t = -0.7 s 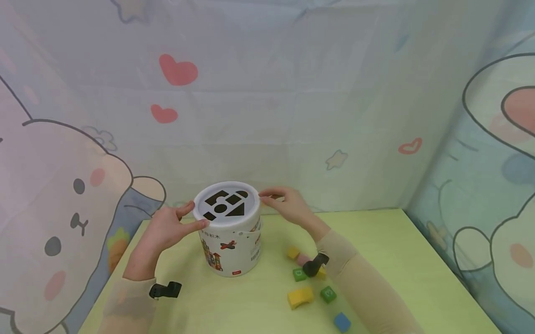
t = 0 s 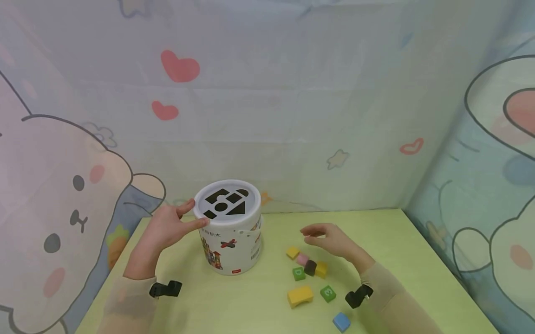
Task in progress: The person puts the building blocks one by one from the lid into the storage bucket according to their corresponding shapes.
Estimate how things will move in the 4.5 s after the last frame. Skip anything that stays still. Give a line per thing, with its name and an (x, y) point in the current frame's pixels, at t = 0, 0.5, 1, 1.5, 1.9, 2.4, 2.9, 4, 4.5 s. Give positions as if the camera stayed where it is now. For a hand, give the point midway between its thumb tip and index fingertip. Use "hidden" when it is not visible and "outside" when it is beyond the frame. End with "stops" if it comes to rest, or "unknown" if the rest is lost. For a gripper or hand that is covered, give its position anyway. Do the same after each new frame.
small yellow cube block: (322, 270) (322, 270) (321, 269) (321, 268) (322, 268) (322, 269) (324, 268) (320, 249) hidden
right hand: (300, 231) (315, 255) (316, 260) (316, 263) (316, 264) (317, 264) (319, 263) (316, 241) unknown

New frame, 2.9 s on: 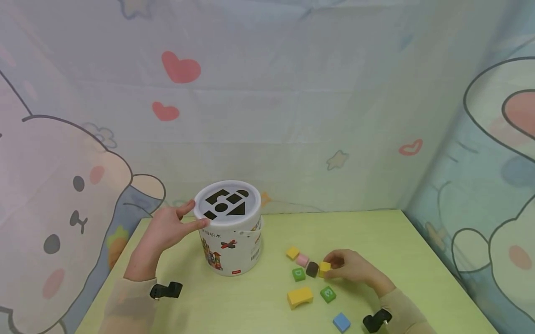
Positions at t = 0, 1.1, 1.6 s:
small yellow cube block: (324, 269) (320, 249) hidden
right hand: (318, 263) (316, 242) unknown

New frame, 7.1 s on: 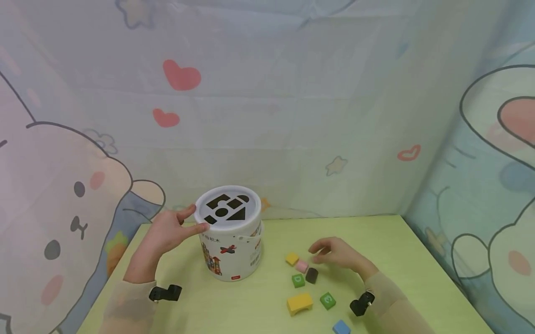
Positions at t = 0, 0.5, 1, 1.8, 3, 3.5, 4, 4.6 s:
dark brown block: (312, 276) (312, 276) (312, 276) (313, 276) (316, 277) (317, 278) (316, 274) (308, 241)
right hand: (307, 250) (309, 255) (307, 259) (305, 263) (308, 271) (312, 272) (311, 267) (304, 237)

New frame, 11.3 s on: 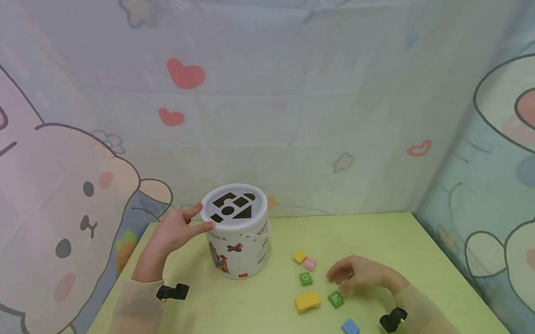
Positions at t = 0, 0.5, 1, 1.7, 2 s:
green printed square block: (336, 300) (336, 300) (333, 297) (316, 255) (296, 230)
right hand: (327, 276) (330, 287) (329, 287) (312, 250) (293, 224)

